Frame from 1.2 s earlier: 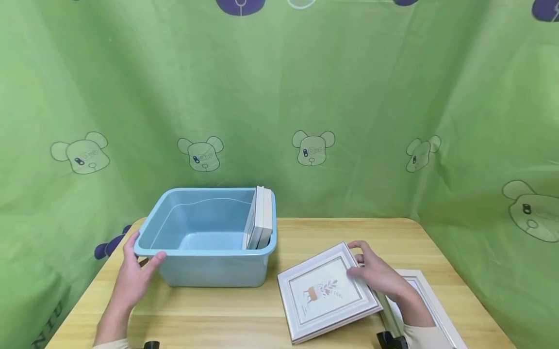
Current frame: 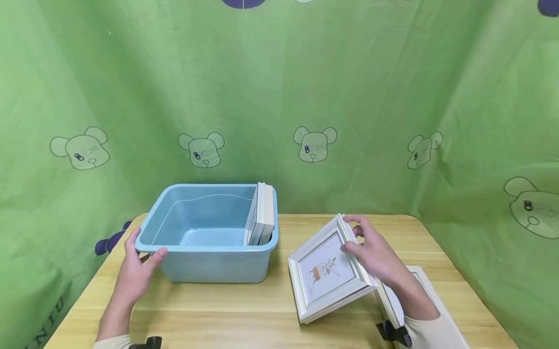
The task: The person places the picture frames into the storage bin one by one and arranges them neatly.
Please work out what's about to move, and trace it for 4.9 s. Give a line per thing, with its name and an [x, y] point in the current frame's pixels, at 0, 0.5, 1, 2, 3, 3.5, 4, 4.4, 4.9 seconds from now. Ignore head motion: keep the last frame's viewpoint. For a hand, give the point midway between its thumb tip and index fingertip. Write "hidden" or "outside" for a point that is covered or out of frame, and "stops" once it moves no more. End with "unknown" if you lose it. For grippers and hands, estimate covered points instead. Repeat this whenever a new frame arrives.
white ridged picture frame: [330, 270] [336, 242] [328, 210] [291, 180] [263, 186] [255, 193] [251, 201] [250, 208] [247, 214]
right hand: [355, 231] [369, 204] [367, 173] [331, 144] [290, 146] [277, 154] [271, 165] [268, 173] [265, 184]

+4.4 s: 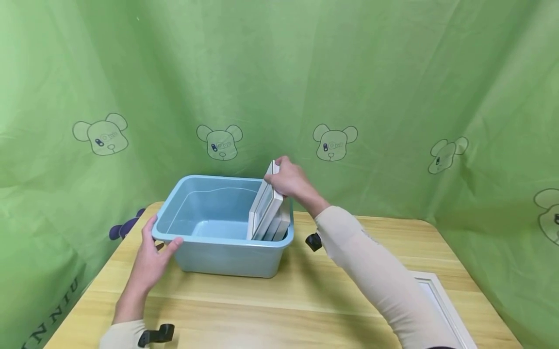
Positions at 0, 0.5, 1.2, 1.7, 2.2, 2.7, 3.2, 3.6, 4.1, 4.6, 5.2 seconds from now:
white ridged picture frame: [266, 204] [262, 210] [259, 215] [256, 217] [255, 218] [257, 215] stops
right hand: [285, 170] [282, 181] [279, 188] [277, 192] [276, 197] [280, 187] [295, 191] [308, 197] [326, 209] [346, 224] [378, 235]

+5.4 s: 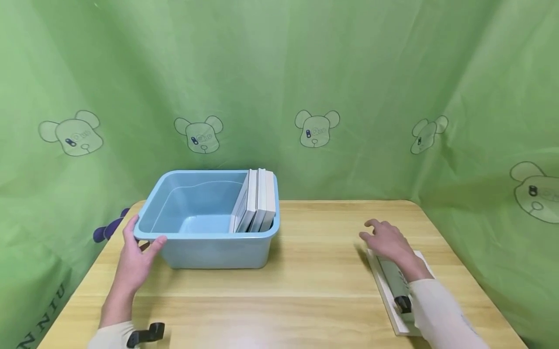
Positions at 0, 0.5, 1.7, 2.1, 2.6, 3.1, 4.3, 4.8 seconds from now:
cream picture frame with gold trim: [406, 290] [406, 290] [412, 290] [416, 286] [425, 282] [436, 294] [439, 323] [441, 340]
right hand: [374, 226] [395, 247] [402, 250] [413, 243] [435, 244] [450, 258] [448, 299] [433, 299]

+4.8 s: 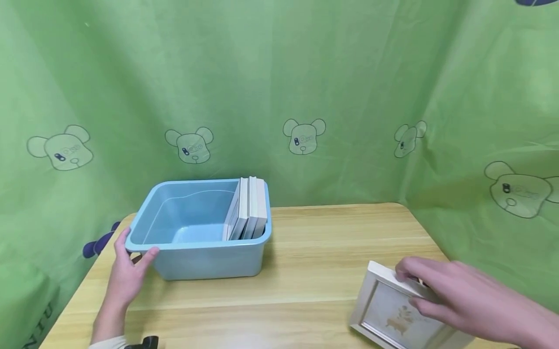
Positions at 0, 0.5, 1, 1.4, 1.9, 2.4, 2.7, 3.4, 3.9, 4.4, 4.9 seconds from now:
cream picture frame with gold trim: [408, 315] [376, 301] [321, 258] [299, 221] [272, 189] [251, 178] [248, 178] [239, 187] [236, 193] [232, 201] [231, 205]
right hand: [417, 292] [387, 270] [349, 222] [332, 183] [308, 153] [286, 145] [280, 146] [260, 153] [256, 161] [252, 171] [250, 170]

